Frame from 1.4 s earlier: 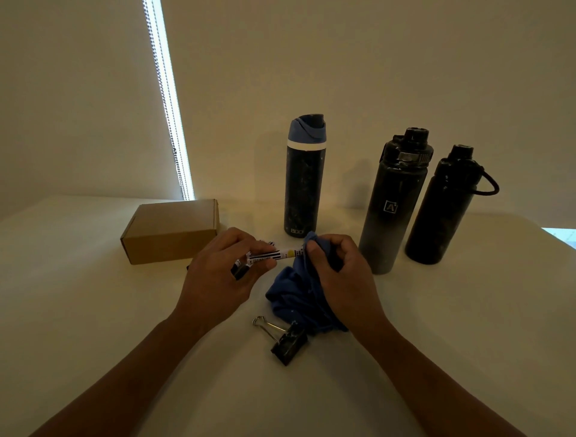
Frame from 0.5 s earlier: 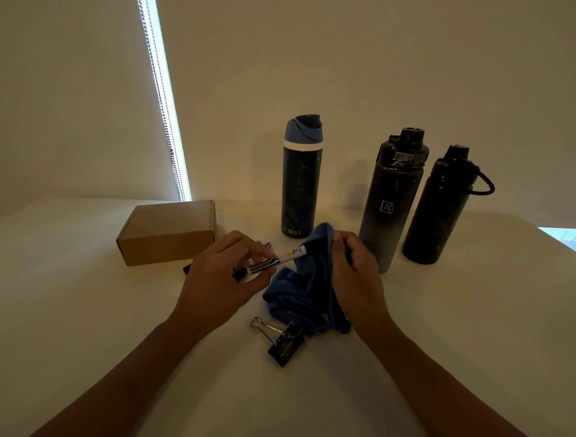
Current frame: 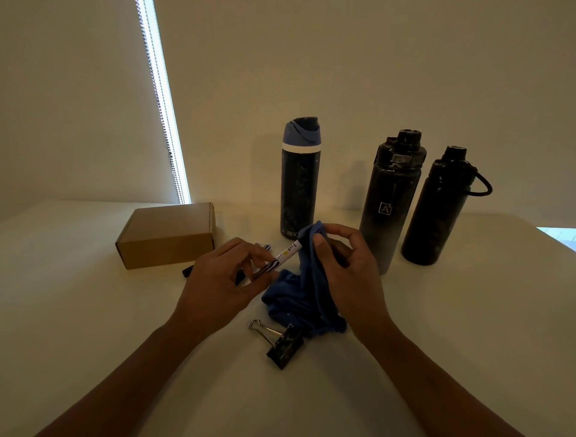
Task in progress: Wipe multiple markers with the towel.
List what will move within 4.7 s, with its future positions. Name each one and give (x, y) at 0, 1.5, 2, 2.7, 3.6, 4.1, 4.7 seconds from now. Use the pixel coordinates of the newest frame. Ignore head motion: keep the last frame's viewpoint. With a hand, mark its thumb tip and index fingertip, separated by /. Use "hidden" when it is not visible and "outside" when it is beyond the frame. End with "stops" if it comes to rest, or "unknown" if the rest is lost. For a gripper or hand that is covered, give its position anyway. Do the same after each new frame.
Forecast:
striped marker with black cap: (283, 258) (273, 262) (276, 262) (272, 264) (273, 262) (274, 261) (259, 255)
blue towel: (304, 288) (281, 297) stops
left hand: (276, 276)/(269, 258) (249, 245)/(253, 244) (260, 248)/(263, 249) (253, 246)/(256, 245) (245, 245)/(251, 238) (243, 240)/(249, 234) (229, 234)/(235, 225)
right hand: (321, 238)/(323, 229) (280, 275)/(278, 257) (287, 306)/(288, 274) (276, 304)/(281, 267) (275, 305)/(281, 264) (277, 305)/(281, 264) (276, 298)/(280, 272)

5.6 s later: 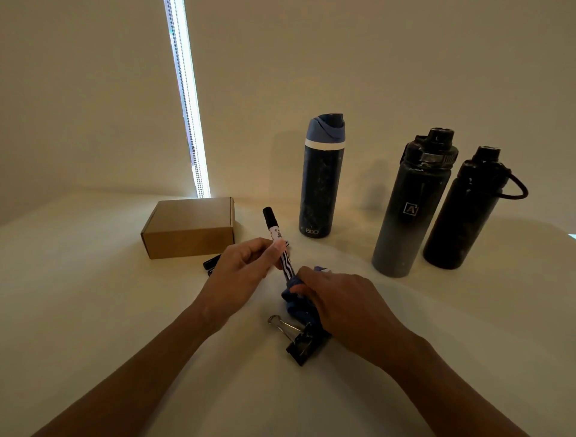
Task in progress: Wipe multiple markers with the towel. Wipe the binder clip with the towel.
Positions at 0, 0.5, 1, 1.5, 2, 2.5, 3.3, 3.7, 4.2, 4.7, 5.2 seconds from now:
striped marker with black cap: (280, 245) (291, 264) (299, 278) (272, 255) (292, 276) (293, 272) (263, 271) stops
blue towel: (302, 305) (333, 284) (332, 294) (328, 293) (342, 286) (369, 286) (354, 292) (344, 289) (329, 285) (314, 292) (314, 295)
black binder clip: (303, 343) (303, 343) (303, 343) (303, 343) (303, 343) (303, 343) (303, 343) (300, 331) (290, 261) (288, 251) (280, 246)
left hand: (278, 242)/(288, 254) (294, 265)/(287, 275) (304, 280)/(297, 282) (284, 260)/(263, 260) (282, 266)/(275, 258) (268, 269)/(265, 262) (280, 321)/(289, 302) (285, 324)/(293, 311) (273, 252)/(274, 251) (270, 244)/(271, 246) (265, 242)/(265, 248)
right hand: (304, 311)/(293, 275) (352, 233)/(349, 208) (333, 250)/(332, 234) (338, 250)/(338, 235) (375, 230)/(377, 215) (402, 219)/(404, 203) (367, 239)/(365, 222) (356, 236)/(343, 241) (342, 248)/(332, 244) (318, 267)/(307, 252) (317, 274)/(299, 259)

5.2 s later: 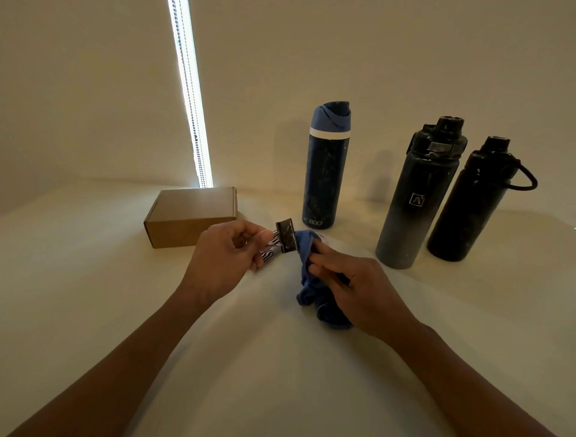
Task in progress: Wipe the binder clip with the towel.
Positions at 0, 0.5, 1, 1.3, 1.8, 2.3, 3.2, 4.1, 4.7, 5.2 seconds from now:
black binder clip: (284, 236) (297, 248) (284, 241) (289, 246) (288, 249) (281, 241) (292, 259) (283, 245) (300, 256) (295, 255)
left hand: (269, 232)/(269, 238) (283, 239)/(283, 239) (270, 231)/(269, 234) (274, 234)/(274, 237) (274, 234)/(273, 235) (266, 228)/(264, 231) (279, 241)/(278, 241) (267, 231)/(268, 235) (284, 243)/(288, 243) (270, 247)/(278, 242)
right hand: (321, 264)/(303, 249) (330, 262)/(317, 243) (331, 274)/(301, 260) (335, 251)/(321, 236) (319, 266)/(303, 250) (327, 275)/(294, 257) (316, 263)/(308, 245) (310, 282)/(294, 256) (306, 269)/(309, 235) (314, 258)/(307, 252)

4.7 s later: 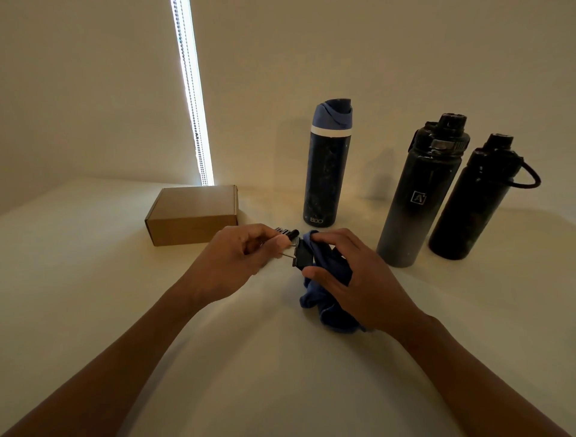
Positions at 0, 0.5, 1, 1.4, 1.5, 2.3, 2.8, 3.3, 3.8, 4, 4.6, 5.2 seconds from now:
black binder clip: (301, 254) (296, 253) (294, 252) (290, 252) (291, 254) (284, 248) (282, 242) (293, 244) (288, 244) (291, 246) (299, 251) (309, 242)
left hand: (285, 240)/(289, 241) (271, 245)/(279, 240) (279, 237)/(279, 244) (276, 237)/(277, 246) (278, 240)/(279, 247) (270, 233)/(269, 244) (266, 227)/(264, 242) (274, 233)/(282, 241) (272, 237)/(280, 248) (274, 239)/(283, 251) (276, 241)/(287, 257) (288, 243)/(289, 248)
right hand: (307, 267)/(310, 233) (315, 256)/(308, 250) (319, 257)/(310, 241) (309, 290)/(297, 254) (311, 290)/(300, 251) (305, 279)/(287, 253) unknown

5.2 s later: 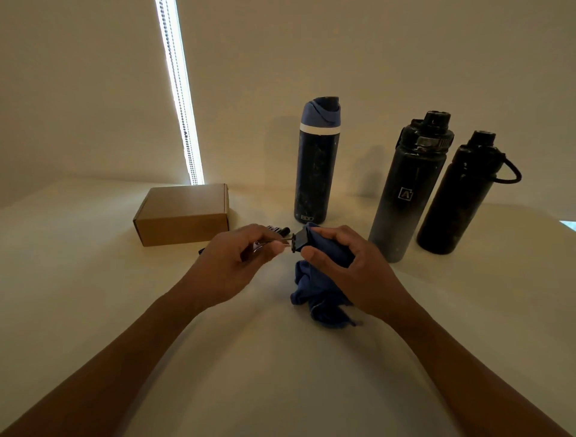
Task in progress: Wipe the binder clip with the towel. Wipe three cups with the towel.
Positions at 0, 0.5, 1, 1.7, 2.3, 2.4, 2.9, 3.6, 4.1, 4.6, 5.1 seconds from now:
blue towel: (320, 282) (312, 282) (312, 281) (307, 284) (301, 286) (302, 287) (303, 288) (325, 284) stops
black binder clip: (299, 240) (289, 236) (289, 245) (280, 242) (278, 250) (265, 243) (265, 238) (284, 251) (263, 252) (223, 253) (224, 263)
left hand: (277, 241)/(279, 246) (267, 237)/(268, 235) (274, 232)/(272, 258) (267, 232)/(258, 257) (263, 232)/(251, 260) (252, 225)/(239, 253) (252, 223)/(237, 250) (274, 247)/(269, 260) (256, 228)/(253, 230) (226, 219)/(225, 220) (235, 230)/(232, 226)
right hand: (308, 250)/(310, 227) (309, 250)/(301, 235) (313, 251)/(299, 232) (307, 254)/(285, 235) (306, 265)/(283, 244) (308, 271)/(282, 250) (300, 273)/(285, 249) (330, 245)/(329, 236) (334, 249)/(333, 247) (329, 251)/(329, 248) (332, 247)/(331, 240)

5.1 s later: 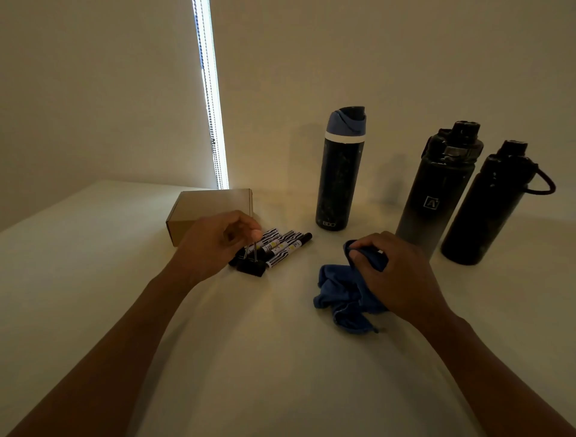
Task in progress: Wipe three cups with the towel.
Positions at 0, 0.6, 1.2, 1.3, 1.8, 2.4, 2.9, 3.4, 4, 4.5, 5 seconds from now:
blue towel: (347, 290) (350, 293) (350, 293) (350, 293) (352, 292) (365, 279) (366, 287) (370, 287) (363, 264) (332, 287) (332, 286)
black binder clip: (251, 265) (249, 257) (248, 249) (248, 249) (248, 249) hidden hidden hidden hidden hidden hidden
dark bottle with blue lid and white band: (340, 169) (340, 169) (340, 172) (340, 171) (332, 159) (298, 180) (294, 188) (298, 190) (291, 185) (285, 182) (276, 185)
left hand: (262, 233)/(258, 230) (304, 221)/(299, 207) (357, 189)/(320, 174) (361, 194)/(326, 178) (353, 186)/(319, 165) (310, 213)/(297, 193) (297, 211)/(294, 199) (302, 214)/(297, 198) (295, 206)/(290, 193) (282, 194)/(287, 196) (283, 193)/(284, 191)
right hand: (356, 253)/(354, 246) (357, 246)/(363, 242) (367, 243)/(368, 242) (368, 242)/(369, 242) (366, 246)/(375, 252) (376, 229)/(379, 235) (378, 235)/(375, 227) (379, 238)/(386, 256) (410, 200)/(401, 188) (329, 267)/(328, 277) (333, 256)/(326, 254)

